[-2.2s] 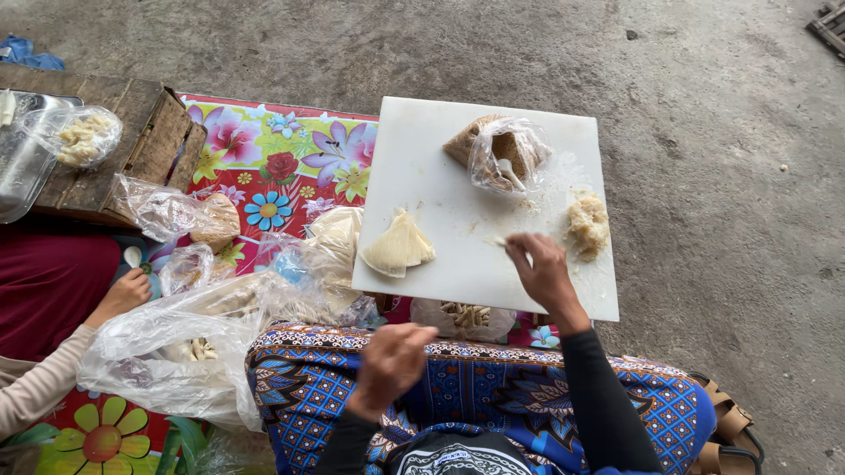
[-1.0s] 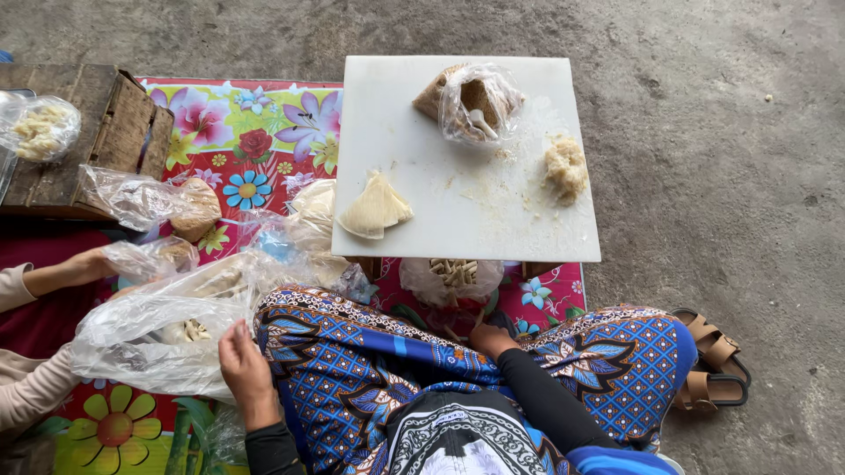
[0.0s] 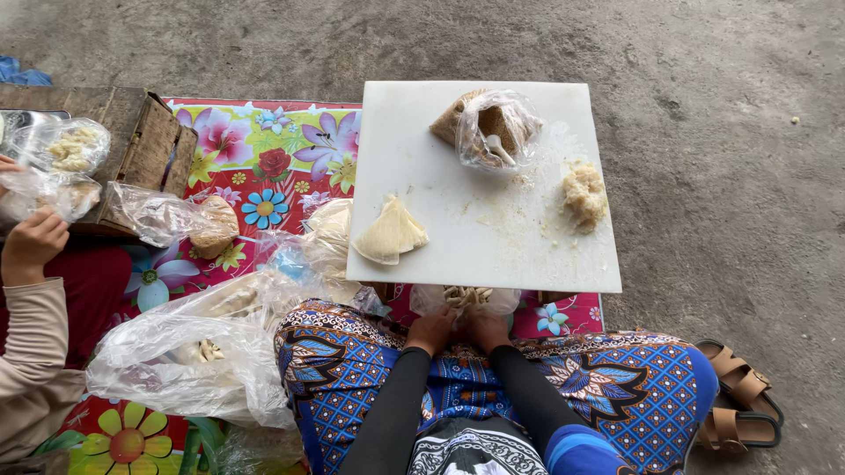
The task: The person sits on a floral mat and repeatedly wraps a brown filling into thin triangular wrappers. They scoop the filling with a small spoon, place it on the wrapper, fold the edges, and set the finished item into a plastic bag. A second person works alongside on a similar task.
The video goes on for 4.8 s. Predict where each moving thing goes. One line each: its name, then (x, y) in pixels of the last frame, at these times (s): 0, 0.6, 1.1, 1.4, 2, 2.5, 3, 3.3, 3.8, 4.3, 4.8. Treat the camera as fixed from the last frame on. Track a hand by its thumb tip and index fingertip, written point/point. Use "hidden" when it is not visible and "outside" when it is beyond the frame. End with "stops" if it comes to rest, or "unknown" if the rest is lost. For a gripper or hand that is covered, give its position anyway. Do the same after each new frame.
left hand: (448, 321)/(454, 315) (449, 326)/(450, 329) (453, 340)/(452, 343) (470, 332)/(467, 327) (441, 300)/(412, 298) (441, 298)/(439, 299) (405, 288)/(413, 286) (403, 284)/(405, 287) (439, 276)/(427, 265) (461, 290)/(459, 277) (264, 351)/(285, 346)
right hand: (464, 317)/(470, 312) (477, 304)/(481, 297) (497, 322)/(501, 319) (487, 319)/(501, 310) (517, 302)/(512, 298) (489, 298)/(517, 285) (533, 288)/(523, 281) (532, 288)/(530, 288) (505, 280)/(510, 271) (509, 258)/(512, 249) (526, 266)/(534, 264)

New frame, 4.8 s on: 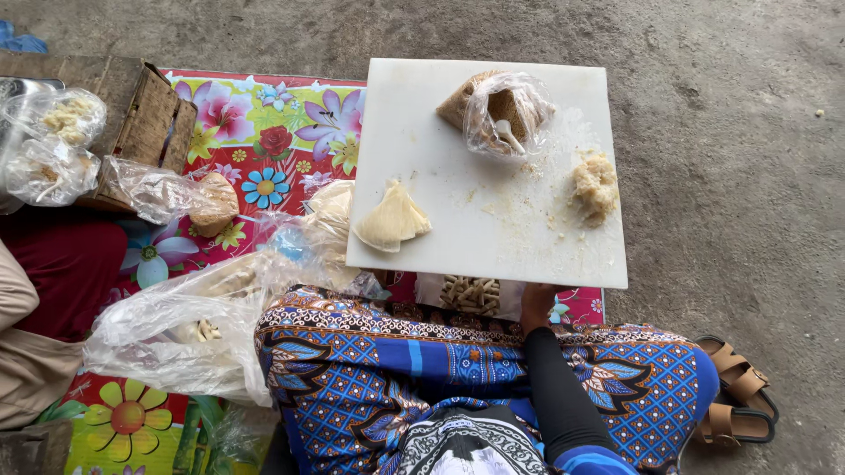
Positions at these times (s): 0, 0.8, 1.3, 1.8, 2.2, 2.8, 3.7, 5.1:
thin triangular wrapper: hidden hidden hidden (396, 224) (417, 207) (495, 214) (495, 224) (500, 223)
left hand: (272, 339)/(292, 334) (271, 358)/(295, 347) (221, 349)/(267, 319) (251, 386)/(282, 372) (232, 351)/(249, 329) (471, 245)/(473, 220) (473, 238)/(476, 230) (476, 241)/(476, 232)
right hand: (538, 260)/(546, 258) (524, 277)/(533, 274) (517, 309)/(520, 308) (398, 266)/(382, 248) (443, 205)/(438, 206) (506, 235)/(505, 231) (586, 218)/(579, 201) (540, 210)/(505, 195)

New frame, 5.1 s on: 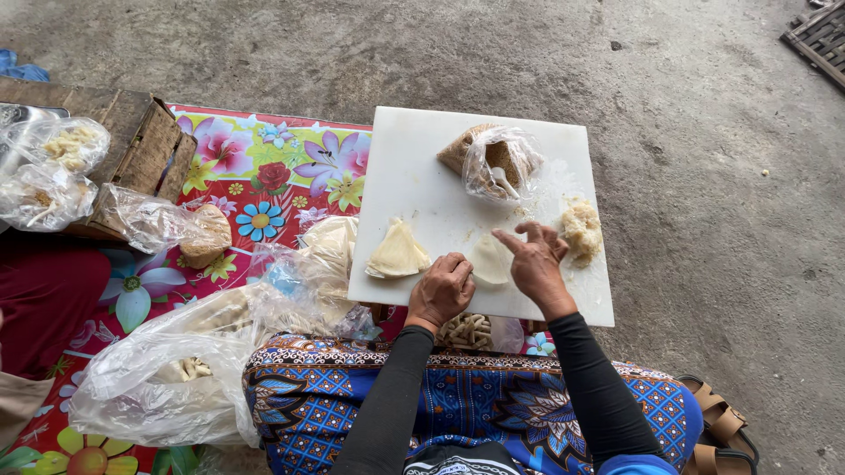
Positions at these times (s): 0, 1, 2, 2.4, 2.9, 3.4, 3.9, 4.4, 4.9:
small plastic spoon: (503, 181) (501, 174) (530, 205) (502, 268) (506, 257) (504, 180) stops
right hand: (527, 249)/(494, 234) (519, 188)/(515, 185) (566, 220)/(559, 215) (538, 275)/(534, 269) (543, 276)/(535, 271) (526, 186)/(517, 182) (513, 286)/(507, 277) (494, 277)/(491, 271) (489, 285)/(486, 272)

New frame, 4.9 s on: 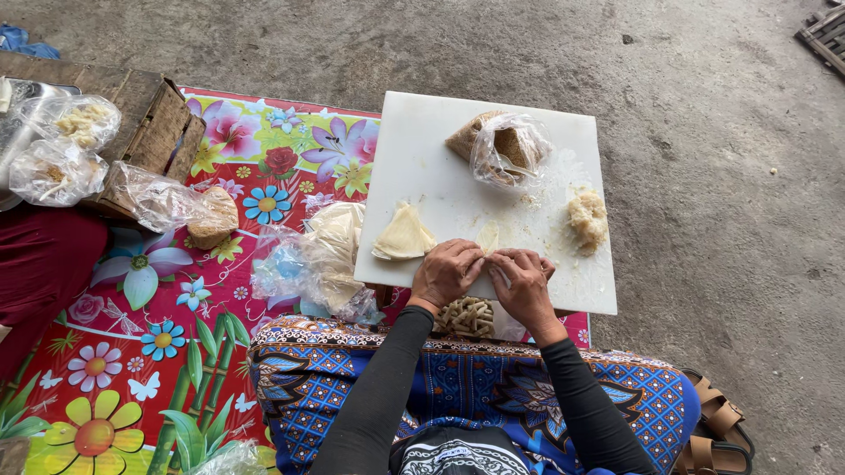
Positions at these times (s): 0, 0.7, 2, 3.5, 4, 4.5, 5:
thin triangular wrapper: (487, 245) (489, 246) (491, 239) (486, 233) (482, 227) (489, 219) (489, 210)
left hand: (480, 261)/(479, 253) (482, 272)/(480, 253) (481, 250)/(480, 245) (482, 234)/(477, 230) (472, 232)/(476, 216) stops
right hand: (492, 270)/(489, 258) (494, 264)/(490, 257) (490, 251)/(493, 249) (491, 242)/(494, 231) (503, 247)/(492, 228) (524, 234)/(501, 210) (497, 217)/(496, 206)

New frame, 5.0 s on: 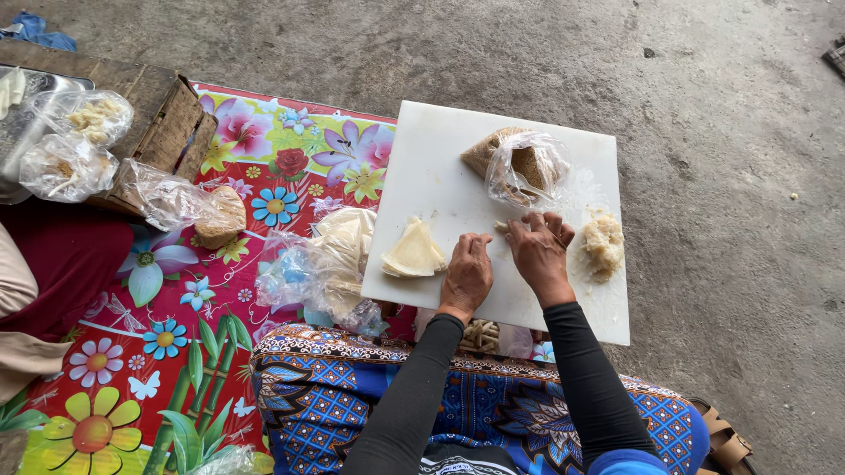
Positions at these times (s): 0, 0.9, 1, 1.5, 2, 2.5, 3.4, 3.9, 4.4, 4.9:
thin triangular wrapper: hidden (410, 249) (412, 248) (484, 253) (499, 274) stops
left hand: (484, 254)/(487, 236) (390, 255)/(373, 239) (393, 256)/(383, 246) (491, 240)/(486, 232) (481, 274)/(479, 268) stops
right hand: (510, 236)/(510, 224) (499, 349)/(491, 332) (502, 351)/(497, 333) (541, 339)/(540, 325) (606, 298)/(603, 273) (589, 283)/(580, 273) (534, 271)/(514, 255) (531, 274)/(510, 248) (535, 266)/(510, 256) (537, 277)/(509, 255)

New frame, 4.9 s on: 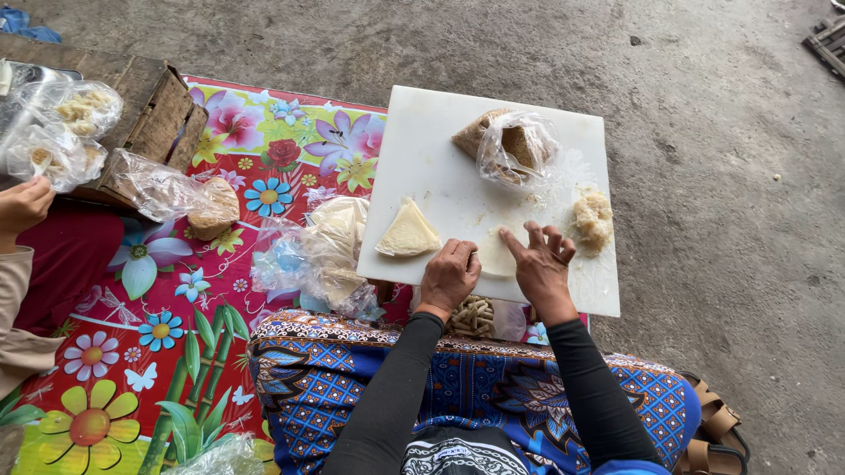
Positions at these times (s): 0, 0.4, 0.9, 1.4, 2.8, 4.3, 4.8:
small plastic spoon: (516, 166) (516, 166) (521, 154) (526, 169) (513, 260) (519, 167) (519, 170)
right hand: (529, 255)/(502, 235) (539, 241)/(517, 236) (541, 169)/(540, 164) (551, 173)/(543, 175) (542, 269)/(540, 263) (530, 173)/(521, 152) (524, 279)/(517, 267)

